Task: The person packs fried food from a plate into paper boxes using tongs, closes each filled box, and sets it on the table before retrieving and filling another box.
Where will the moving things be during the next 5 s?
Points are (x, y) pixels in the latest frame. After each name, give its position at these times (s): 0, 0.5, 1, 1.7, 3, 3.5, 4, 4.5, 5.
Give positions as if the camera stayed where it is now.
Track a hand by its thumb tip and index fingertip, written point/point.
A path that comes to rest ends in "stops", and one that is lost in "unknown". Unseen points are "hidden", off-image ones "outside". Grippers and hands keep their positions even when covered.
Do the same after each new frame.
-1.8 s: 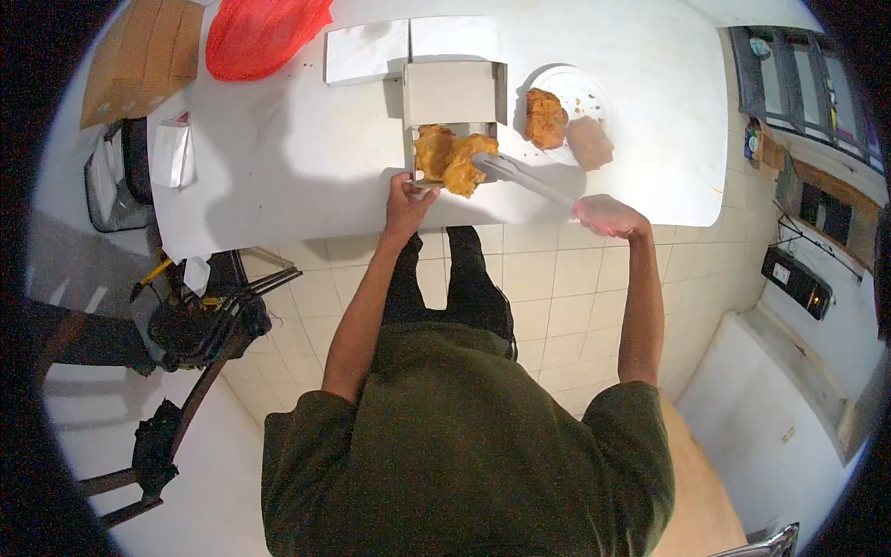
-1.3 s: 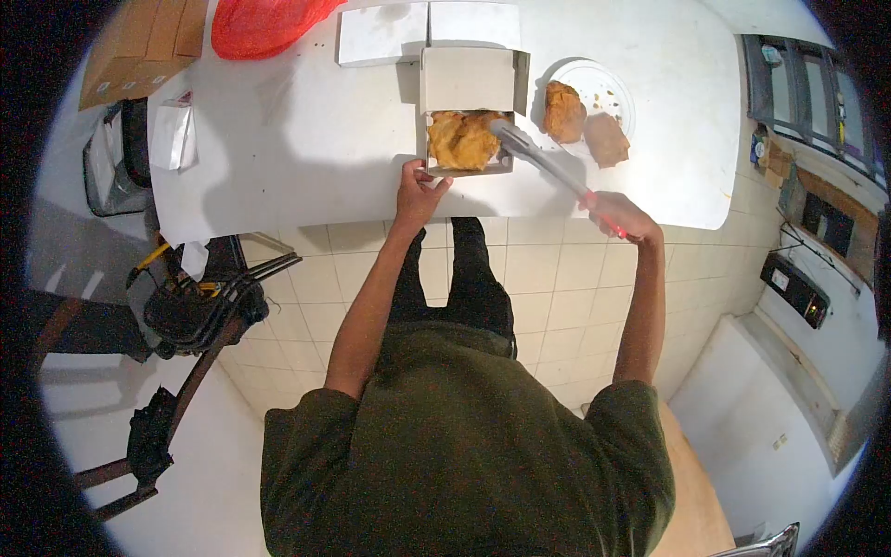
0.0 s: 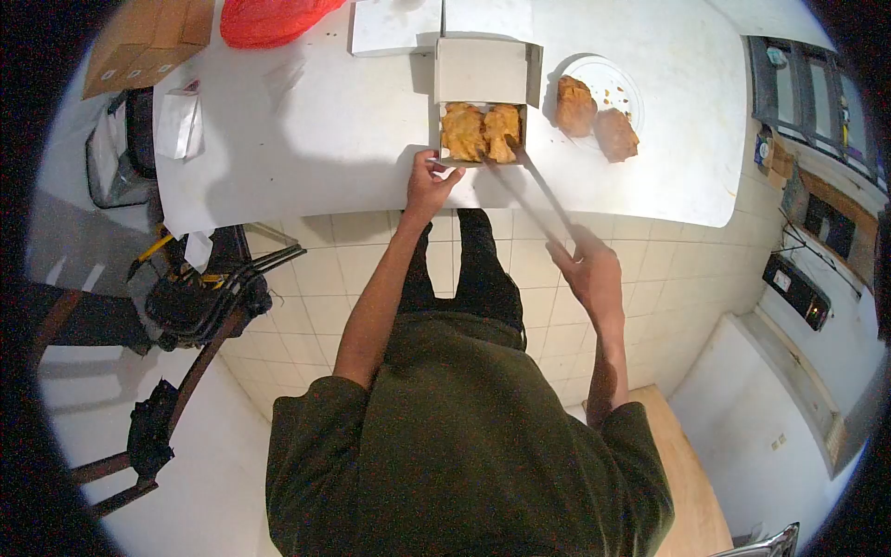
metal tongs with red handle: (533, 199) (520, 175) (519, 179) (634, 151) (666, 161) (660, 168) stops
piece of fried chicken: (501, 132) (504, 131) (501, 131) (501, 133) (501, 133) (501, 133) (501, 133) (498, 143) (740, 350)
white paper food box: (482, 130) (481, 129) (479, 128) (487, 127) (487, 127) (484, 130) (477, 127) (470, 134) (464, 10)
left hand: (462, 171)/(434, 153) (462, 170)/(436, 155) (461, 166)/(435, 153) (456, 169)/(437, 152) (449, 44)/(417, 32) (458, 90)/(447, 79) (431, 95)/(430, 102) (406, 98)/(427, 98) unknown
right hand: (555, 243)/(573, 232) (534, 227)/(542, 222) (532, 226)/(528, 232) (623, 196)/(638, 192) (646, 176)/(663, 191) (614, 158)/(643, 140) (528, 109)/(526, 101) (519, 111)/(513, 111) unknown

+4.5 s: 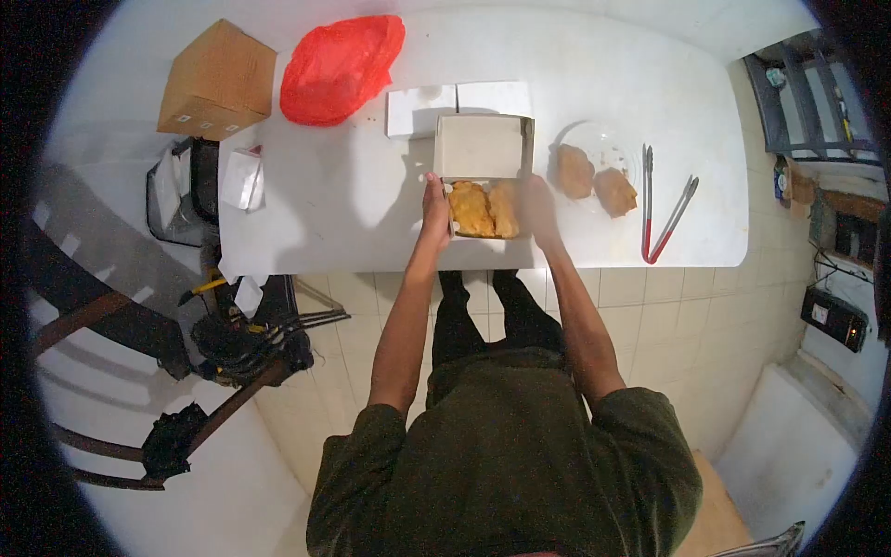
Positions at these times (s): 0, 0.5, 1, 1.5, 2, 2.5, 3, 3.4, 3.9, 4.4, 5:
piece of fried chicken: (505, 209) (405, 179) (314, 367) (303, 382) (235, 339) (246, 317) (244, 321) (410, 323) (329, 370) (299, 327) (302, 235)
white paper food box: (486, 205) (391, 122) (324, 250) (315, 262) (258, 220) (300, 211) (298, 213) (405, 224) (334, 258) (348, 253) (375, 214)
left hand: (426, 174)/(447, 174) (195, 153)/(268, 93) (171, 293)/(188, 244) (167, 320)/(176, 283) (154, 281)/(176, 214) (174, 230)/(221, 184) (171, 234)/(221, 186) (301, 415)/(201, 256) (308, 396)/(236, 257) (297, 439)/(249, 307) (343, 380)/(348, 313)
right hand: (521, 180)/(519, 182) (537, 66)/(478, 31) (436, 253)/(366, 189) (407, 270)/(362, 168) (315, 347)/(350, 275) (319, 356)/(345, 308) (317, 361)/(345, 310) (540, 232)/(524, 161) (444, 470)/(428, 298) (483, 334)/(375, 230) (463, 210)/(359, 154)

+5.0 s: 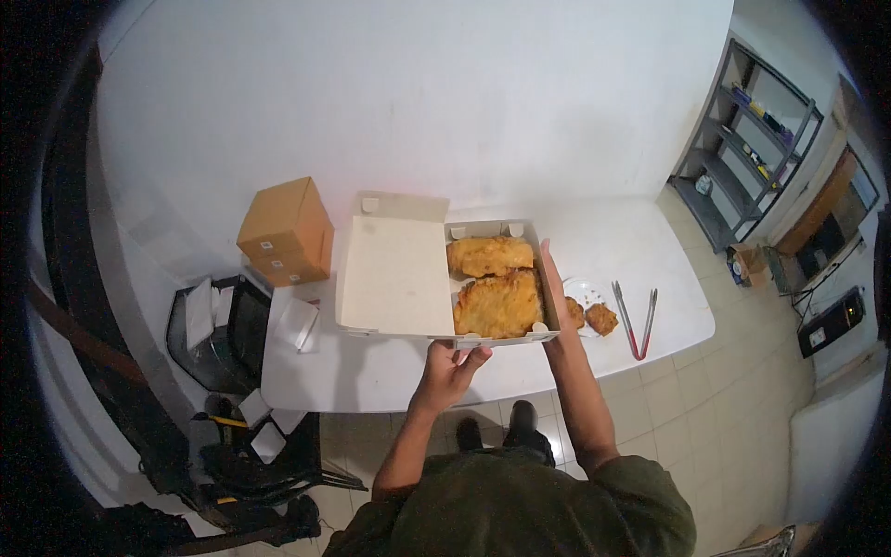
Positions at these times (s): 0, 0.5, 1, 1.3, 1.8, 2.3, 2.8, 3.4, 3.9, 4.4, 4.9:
piece of fried chicken: (490, 256) (490, 255) (488, 285) (489, 292) (494, 297) (494, 298) (507, 325) hidden hidden hidden hidden
white paper food box: (493, 281) (494, 282) (461, 287) (463, 292) (467, 296) (470, 293) (484, 307) (499, 307) (510, 323) (523, 315) (536, 305)
left hand: (488, 349)/(483, 324) (492, 349)/(483, 320) (391, 291)/(418, 264) (396, 283)/(427, 259) (405, 280)/(437, 264) (407, 282)/(433, 267) (407, 292)/(432, 274) (453, 307)/(471, 295) (465, 327)/(470, 316) (501, 313)/(492, 311) (513, 317)/(507, 315)
right hand: (548, 240)/(503, 239) (551, 236)/(506, 235) (534, 314)/(529, 286) (533, 316)/(527, 273) (518, 287)/(521, 245) (530, 264)/(523, 247) (544, 260)/(529, 264) (529, 290)/(537, 266) (532, 311)/(539, 298) (533, 311)/(549, 303) (556, 300)/(560, 294)

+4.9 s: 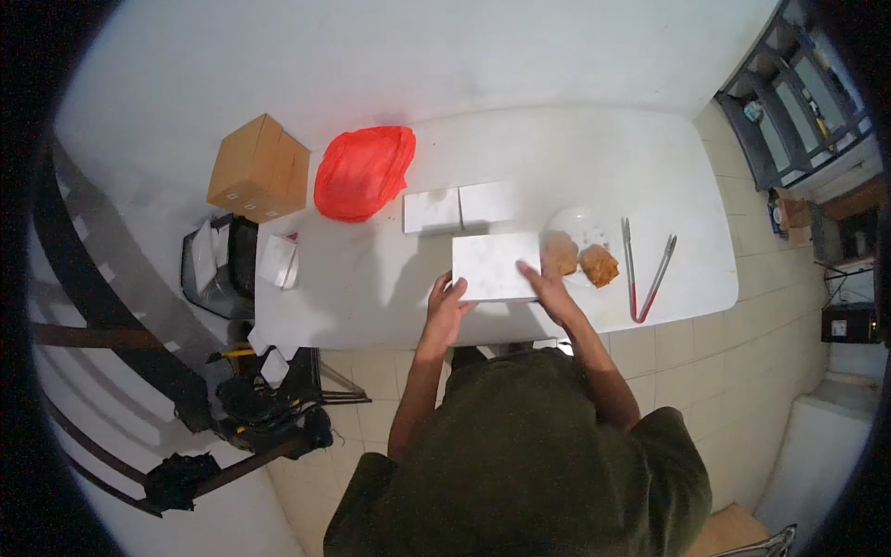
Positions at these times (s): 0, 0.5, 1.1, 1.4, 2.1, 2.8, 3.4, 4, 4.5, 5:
white paper food box: (496, 266) (504, 266) (485, 288) (461, 265) (428, 287) (425, 241) (430, 239) stops
left hand: (463, 281)/(462, 271) (518, 312)/(511, 294) (441, 291)/(451, 283) (455, 300)/(453, 290) (413, 308)/(402, 292) (412, 262)/(398, 242) (428, 220)/(417, 194) (432, 226)/(416, 196) (425, 245)/(410, 218) (433, 214)/(413, 194)
right hand: (520, 264)/(536, 247) (514, 256)/(525, 242) (535, 230)/(497, 251) (473, 276)/(489, 266) (448, 290)/(462, 273) (451, 246)/(464, 234) (475, 211)/(497, 179) (463, 237)/(484, 199) (459, 256)/(463, 228) (485, 195)/(521, 183)

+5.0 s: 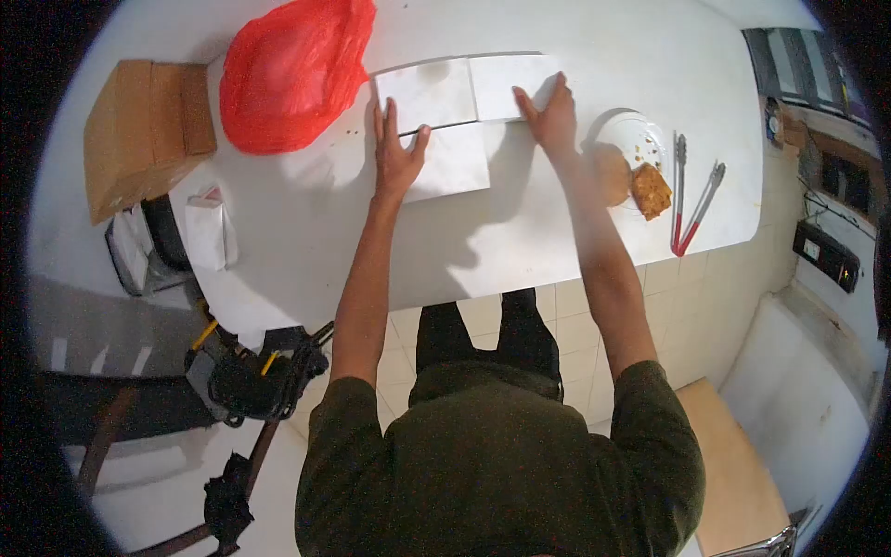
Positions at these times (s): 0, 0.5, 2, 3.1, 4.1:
left hand: (431, 129)/(390, 98) (429, 173)/(396, 143) unknown
right hand: (514, 92)/(565, 76) (573, 183)/(605, 157) (610, 279)/(610, 282) (600, 293)/(600, 293) (595, 307)/(598, 302)

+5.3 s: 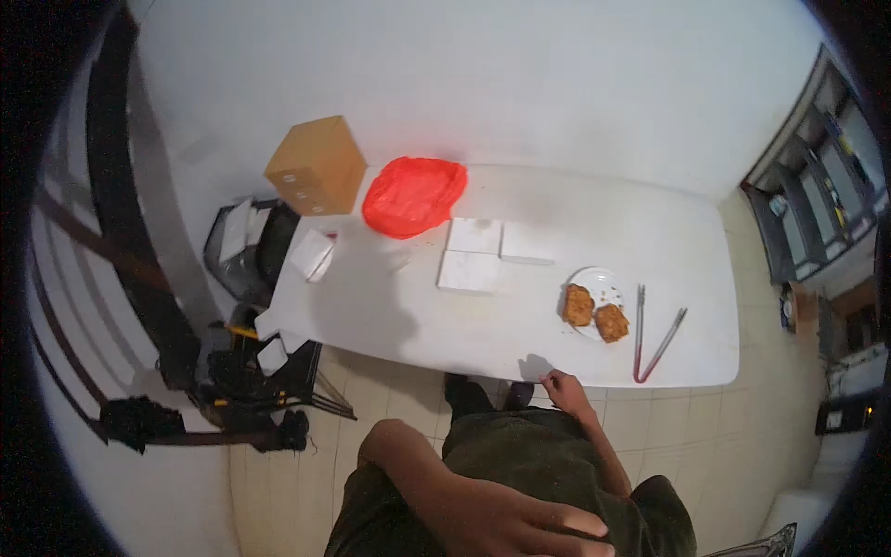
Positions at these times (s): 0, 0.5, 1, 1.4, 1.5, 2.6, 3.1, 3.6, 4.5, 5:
white paper food box: hidden hidden hidden hidden hidden hidden (288, 339) (288, 339) (294, 330) (248, 332)
left hand: outside (436, 455)/(456, 421) (465, 457)/(493, 417) (464, 458)/(493, 415) (464, 459)/(494, 414) (463, 462)/(492, 420) (435, 489)/(468, 434) (402, 455)/(399, 410) (299, 333)/(292, 354) (253, 338)/(253, 354)
right hand: (543, 379)/(550, 383) (588, 483)/(585, 430) (569, 461)/(554, 422) (568, 460)/(556, 422) (569, 460)/(555, 421) (568, 464)/(552, 424) (566, 448)/(553, 439) (515, 416)/(495, 411) (363, 419)/(375, 410) (363, 446)/(371, 434)

